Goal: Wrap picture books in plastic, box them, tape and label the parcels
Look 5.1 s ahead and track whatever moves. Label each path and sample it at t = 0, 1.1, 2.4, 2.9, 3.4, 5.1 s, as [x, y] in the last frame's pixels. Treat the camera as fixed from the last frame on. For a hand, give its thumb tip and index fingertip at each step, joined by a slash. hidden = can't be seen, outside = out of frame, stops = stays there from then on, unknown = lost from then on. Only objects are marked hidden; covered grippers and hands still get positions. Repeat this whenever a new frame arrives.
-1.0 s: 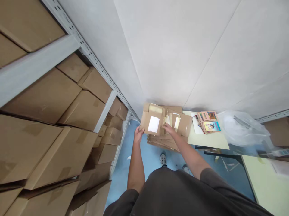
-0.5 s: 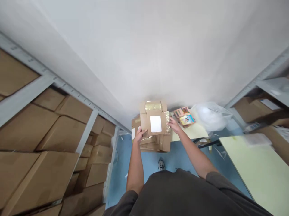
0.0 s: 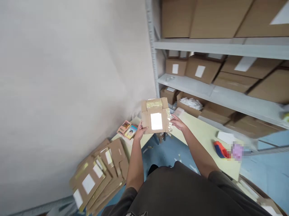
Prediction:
small cardboard box: [156, 118] [199, 112] [196, 124] [196, 126] [194, 128] [197, 128]
left hand: [149, 127]/[145, 119] [190, 111]/[190, 108] [189, 116]/[189, 111] [188, 123]/[186, 122] [188, 127]/[187, 126] [190, 129]/[190, 122]

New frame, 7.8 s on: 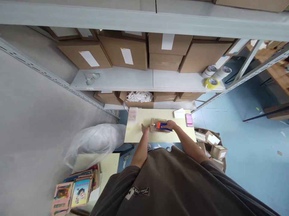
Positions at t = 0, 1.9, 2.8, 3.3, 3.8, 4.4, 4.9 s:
orange and blue tape dispenser: [163, 126] [180, 129] stops
right hand: [161, 128]/[165, 126] [177, 130]/[178, 131] [171, 120]/[170, 120] [168, 125]/[168, 121] [171, 130]/[171, 122] [167, 122]/[163, 114] [164, 119]/[162, 113]

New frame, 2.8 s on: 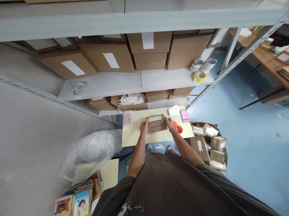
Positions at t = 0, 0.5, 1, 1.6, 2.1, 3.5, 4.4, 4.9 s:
plastic-wrapped picture books: [128, 118] [128, 118] [128, 118] [128, 118] [128, 118] [128, 118] [153, 121] [154, 122]
left hand: [147, 121]/[147, 122] [151, 127]/[149, 122] [151, 130]/[148, 123] [153, 128]/[153, 127] [151, 129]/[152, 125] [122, 122]/[122, 121] [159, 124]/[158, 126] [154, 131]/[153, 126]
right hand: [165, 118]/[165, 119] [163, 124]/[163, 119] [167, 128]/[166, 121] [161, 120]/[157, 114] [159, 118]/[157, 112] [125, 117]/[128, 118] [159, 116]/[156, 115] [163, 120]/[160, 119]

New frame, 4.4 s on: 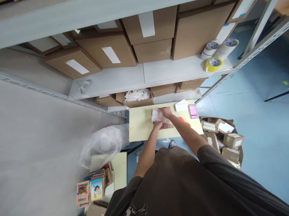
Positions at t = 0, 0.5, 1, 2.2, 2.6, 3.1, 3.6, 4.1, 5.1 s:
small cardboard box: [164, 119] [161, 117] [158, 117] [155, 118] [160, 120] stops
orange and blue tape dispenser: [182, 121] [182, 121] [182, 121] [182, 121] [182, 123] [182, 121] [166, 120] [166, 121] [170, 122]
left hand: [164, 121]/[163, 123] [158, 128]/[158, 122] [150, 126]/[153, 124] [148, 116]/[143, 114] [154, 118]/[151, 117] [154, 118]/[151, 118] [153, 119]/[152, 117] [154, 118]/[153, 115] [153, 117]/[155, 120]
right hand: [164, 112]/[161, 111] [168, 117]/[165, 115] [164, 126]/[163, 124] [174, 120]/[174, 114] [185, 124]/[185, 122] [181, 125]/[181, 123] [166, 123]/[168, 119] [165, 124]/[168, 122] [169, 124]/[174, 124]

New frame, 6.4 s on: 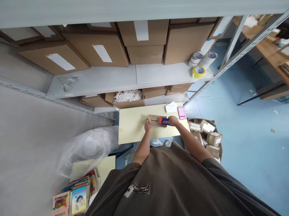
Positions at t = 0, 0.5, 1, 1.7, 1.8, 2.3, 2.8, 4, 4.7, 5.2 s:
small cardboard box: [157, 121] [157, 120] [157, 119] [158, 118] [158, 118] [147, 118] [156, 121] [148, 120] stops
orange and blue tape dispenser: [164, 121] [177, 122] [150, 118] [174, 119] [180, 119] [154, 117] [158, 120] [149, 118] [160, 120] [168, 121]
right hand: [162, 122]/[168, 122] [176, 123]/[182, 123] [146, 121]/[153, 119] [173, 120]/[179, 119] [177, 120]/[183, 120] [152, 119]/[158, 118] [156, 121]/[161, 118] [146, 120]/[152, 116] [160, 121]/[163, 119] [164, 122]/[166, 123]

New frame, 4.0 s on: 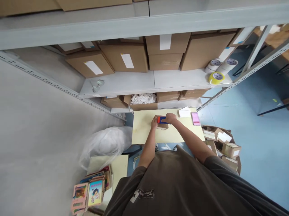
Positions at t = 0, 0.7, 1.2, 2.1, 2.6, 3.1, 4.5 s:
orange and blue tape dispenser: [163, 120] [173, 123] [181, 126] stops
white shipping label: [184, 113] [184, 113] [184, 113] [184, 113] [184, 113] [183, 111] [173, 112]
right hand: [161, 121]/[166, 118] [174, 124]/[177, 123] [177, 125]/[179, 127] [169, 129]/[170, 123] [185, 120]/[186, 114] [181, 120]/[182, 113] [180, 108]/[180, 110]

